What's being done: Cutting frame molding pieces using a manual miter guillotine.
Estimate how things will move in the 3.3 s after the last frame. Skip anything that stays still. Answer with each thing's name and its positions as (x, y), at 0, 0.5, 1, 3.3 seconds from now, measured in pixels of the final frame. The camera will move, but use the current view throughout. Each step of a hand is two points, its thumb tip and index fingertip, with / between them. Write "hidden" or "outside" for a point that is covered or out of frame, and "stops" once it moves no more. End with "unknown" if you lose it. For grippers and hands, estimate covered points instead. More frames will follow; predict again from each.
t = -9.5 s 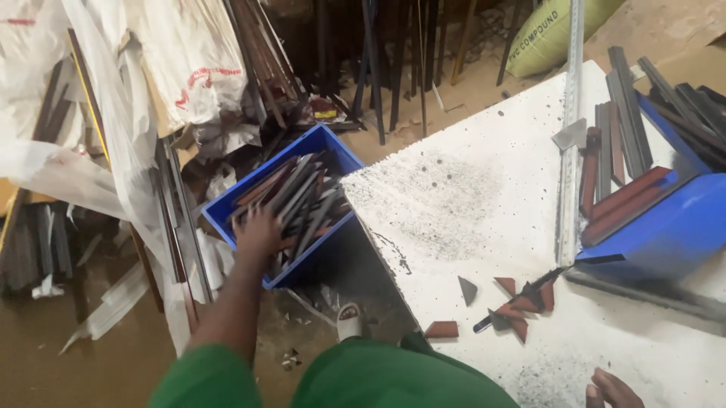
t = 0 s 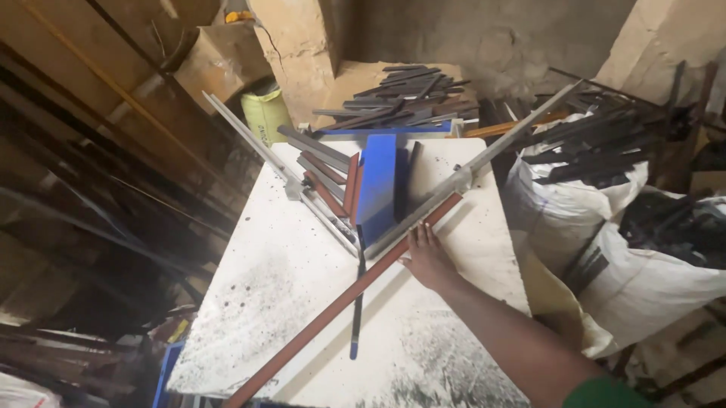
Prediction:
red-brown molding stock strip: (344, 300) (347, 291) (352, 287) (376, 283)
right hand: (400, 260)/(412, 228) (403, 249)/(415, 234) (398, 252)/(423, 228) (422, 251)/(436, 236)

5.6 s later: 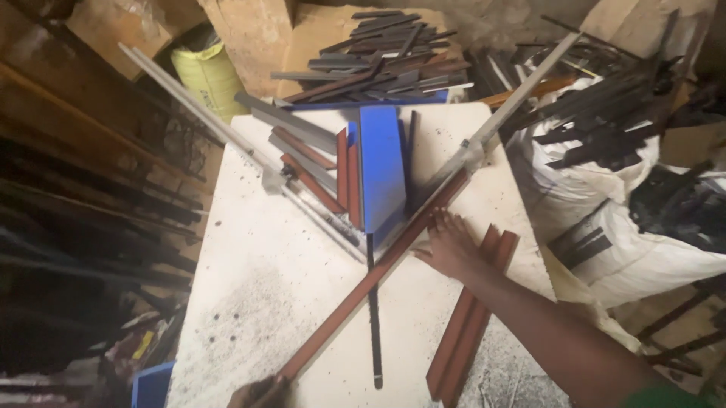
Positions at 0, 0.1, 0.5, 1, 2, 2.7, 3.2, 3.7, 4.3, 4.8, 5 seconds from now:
red-brown molding stock strip: (363, 288) (365, 287) (329, 315) (298, 363) (364, 293) (327, 321) (305, 371) (357, 311) (334, 317) (325, 321) (284, 375)
mitered red-brown molding piece: hidden hidden hidden (439, 296) (470, 325) stops
right hand: (414, 250)/(433, 217) (410, 252)/(433, 215) (404, 245)/(432, 202) (431, 300)/(433, 268) (417, 249)/(434, 213) (407, 246)/(434, 212) (438, 326)/(446, 284) (419, 266)/(432, 233) (410, 246)/(436, 212) (409, 249)/(436, 216) (423, 289)/(433, 250)

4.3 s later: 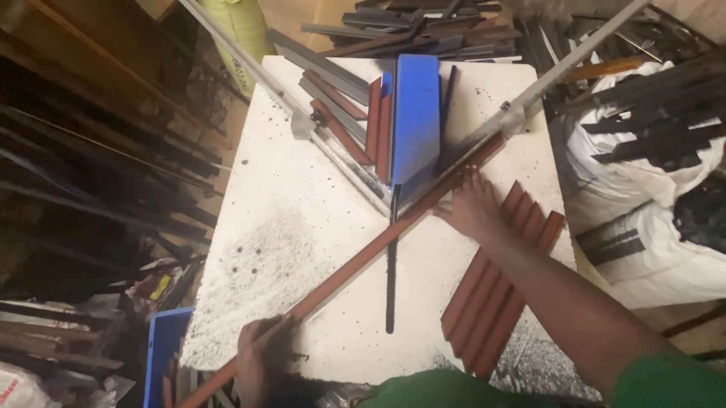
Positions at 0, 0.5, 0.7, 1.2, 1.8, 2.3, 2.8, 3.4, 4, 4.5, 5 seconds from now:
red-brown molding stock strip: (346, 272) (337, 274) (292, 319) (354, 297) (361, 267) (329, 289) (297, 327) (348, 292) (366, 273) (369, 266) (354, 274)
mitered red-brown molding piece: hidden hidden (456, 238) (477, 283) stops
mitered red-brown molding piece: hidden hidden hidden hidden hidden hidden (462, 258) (470, 271) stops
left hand: (289, 334)/(289, 315) (272, 330)/(289, 314) (288, 336)/(288, 318) (364, 294)/(369, 287) (293, 347)/(296, 320) (291, 330)/(299, 311) (305, 334)/(305, 318) (333, 316)/(334, 304) (300, 350)/(299, 327) (306, 326)/(304, 310) (303, 329)/(304, 314)
right hand: (430, 213)/(462, 181) (429, 215)/(461, 185) (439, 256)/(454, 219) (411, 285)/(425, 249) (437, 219)/(462, 183) (433, 212)/(468, 181) (443, 267)/(454, 232) (428, 242)/(444, 216) (438, 223)/(453, 202) (434, 220)/(458, 198) (432, 216)/(460, 191)

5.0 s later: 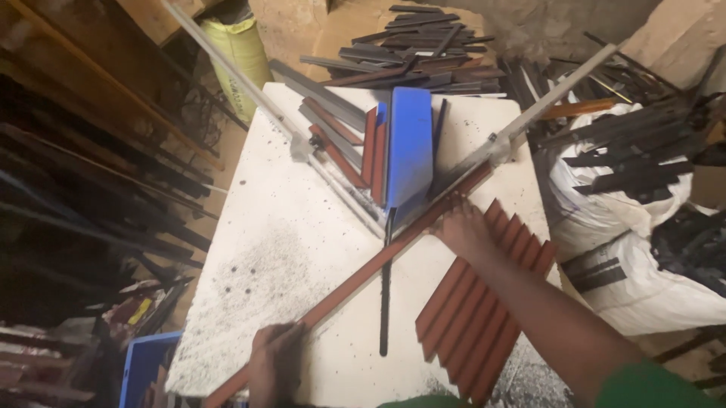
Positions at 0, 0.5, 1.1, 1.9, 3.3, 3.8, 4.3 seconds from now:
red-brown molding stock strip: (349, 286) (352, 280) (380, 291) (430, 226) (441, 257) (364, 223) (358, 205)
left hand: (297, 340)/(299, 324) (300, 335)/(300, 319) (364, 293)/(365, 288) (270, 343)/(268, 329) (383, 312)/(389, 302) (365, 231)/(348, 212) (372, 234)/(345, 190)
right hand: (426, 230)/(452, 208) (428, 233)/(445, 214) (402, 303)/(414, 270) (427, 242)/(445, 221) (489, 225)/(483, 218) (446, 268)/(440, 257) (553, 306)/(550, 297)

